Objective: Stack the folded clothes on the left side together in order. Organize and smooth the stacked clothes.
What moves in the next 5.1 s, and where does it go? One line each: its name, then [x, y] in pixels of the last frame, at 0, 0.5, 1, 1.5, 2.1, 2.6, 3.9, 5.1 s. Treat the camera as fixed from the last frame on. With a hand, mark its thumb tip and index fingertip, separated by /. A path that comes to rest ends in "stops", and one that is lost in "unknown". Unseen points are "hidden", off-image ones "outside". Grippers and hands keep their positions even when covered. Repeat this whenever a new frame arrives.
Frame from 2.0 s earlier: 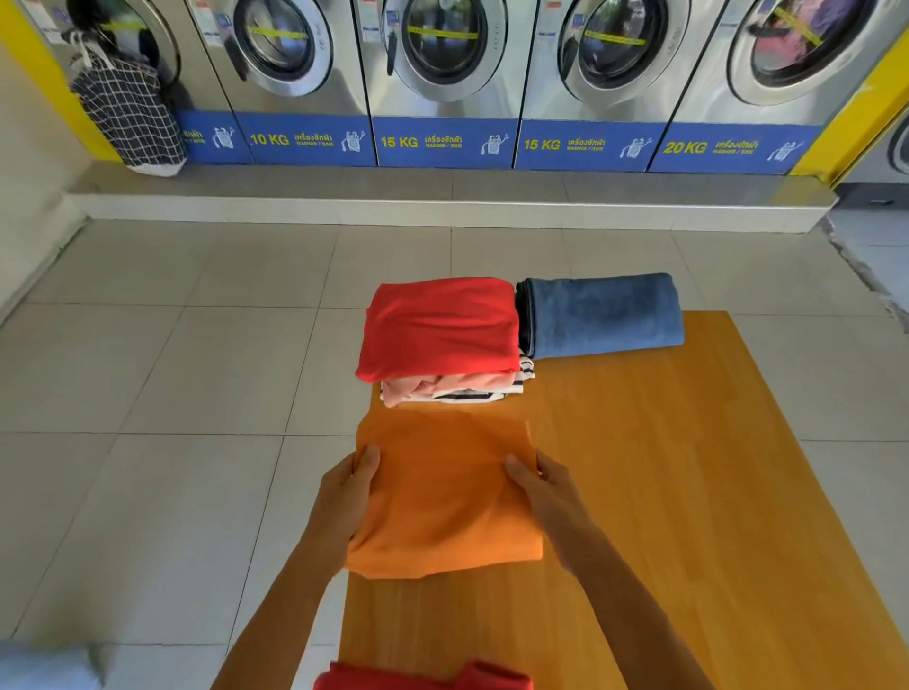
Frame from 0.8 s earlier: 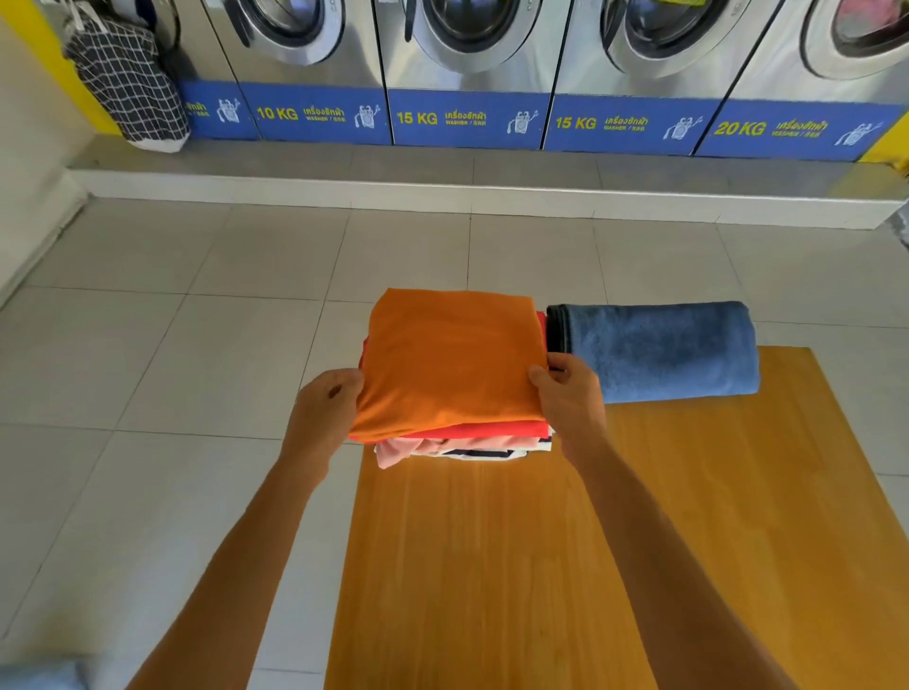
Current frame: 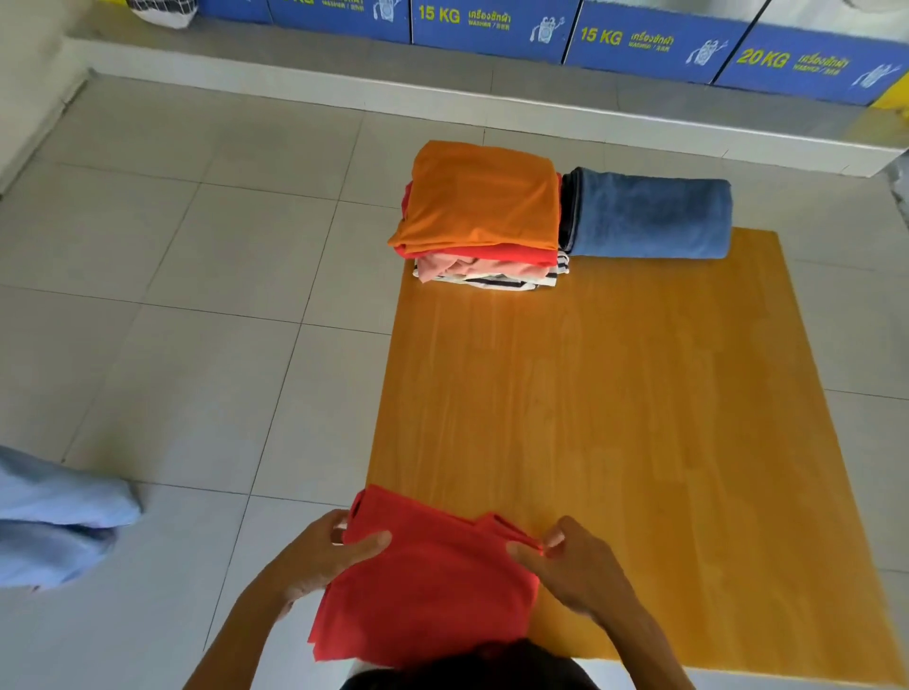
folded red garment: [429, 583] [451, 527] [442, 517] [459, 485] [490, 163] [471, 208] [481, 214] [486, 212]
left hand: [391, 528]/[373, 521] [386, 485]/[379, 483] [371, 470]/[370, 490] [386, 423]/[391, 444] [438, 74]/[435, 123] [420, 140]/[418, 172] [482, 169]/[469, 145] [483, 170]/[471, 148]
right hand: [506, 547]/[540, 554] [524, 494]/[534, 506] [485, 499]/[512, 477] [513, 446]/[531, 450] [570, 102]/[570, 122] [542, 164]/[544, 180] [548, 173]/[555, 167] [571, 250]/[564, 241]

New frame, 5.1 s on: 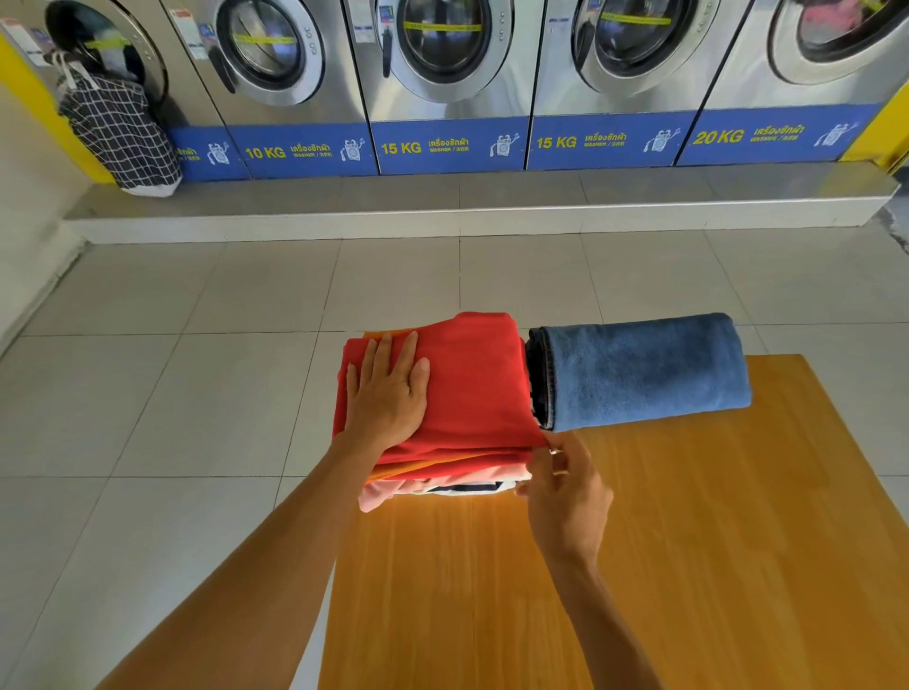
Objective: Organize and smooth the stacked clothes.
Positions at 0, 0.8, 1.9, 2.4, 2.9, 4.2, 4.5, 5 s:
folded red garment: [443, 390] [453, 395] [453, 394] [451, 397] [453, 390] [422, 389] stops
left hand: [423, 361]/[409, 330] [515, 326]/[507, 331] [530, 326]/[515, 328] [507, 332]/[501, 334] [532, 307]/[501, 320] [329, 344]/[333, 371] [325, 331]/[329, 348] [358, 360]/[354, 384]
right hand: [547, 452]/[537, 440] [505, 413]/[532, 392] [514, 396]/[528, 409] [521, 398]/[528, 412] [523, 396]/[527, 416] [433, 349]/[441, 319] [456, 353]/[468, 320] [415, 389]/[420, 351]

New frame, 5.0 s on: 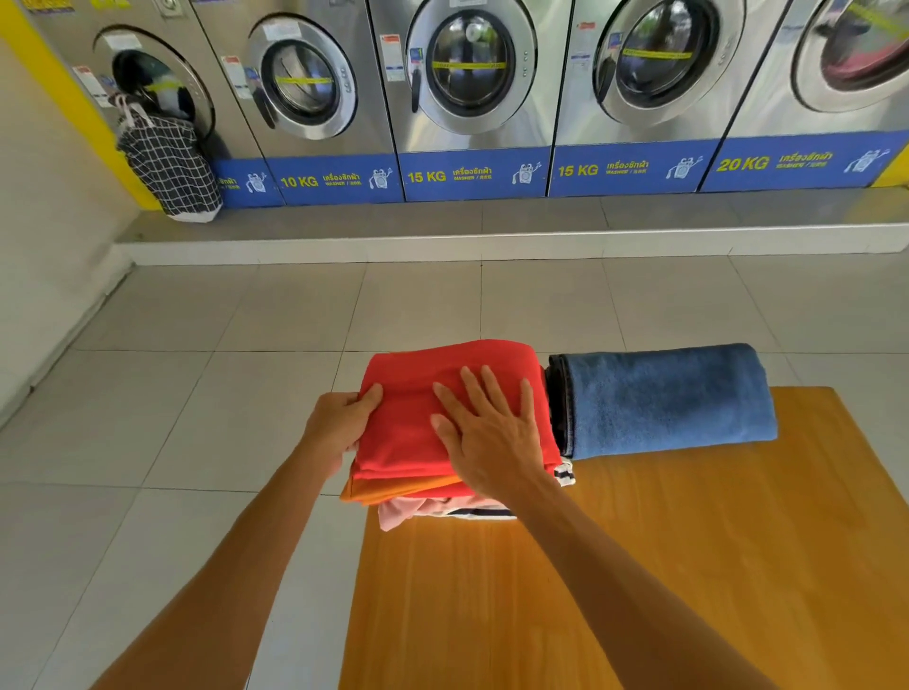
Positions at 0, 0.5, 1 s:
left hand: [383, 382]/[379, 406] [371, 377]/[379, 406] [372, 441]/[366, 438]
right hand: [437, 413]/[443, 376] [421, 427]/[423, 388] [524, 436]/[533, 395]

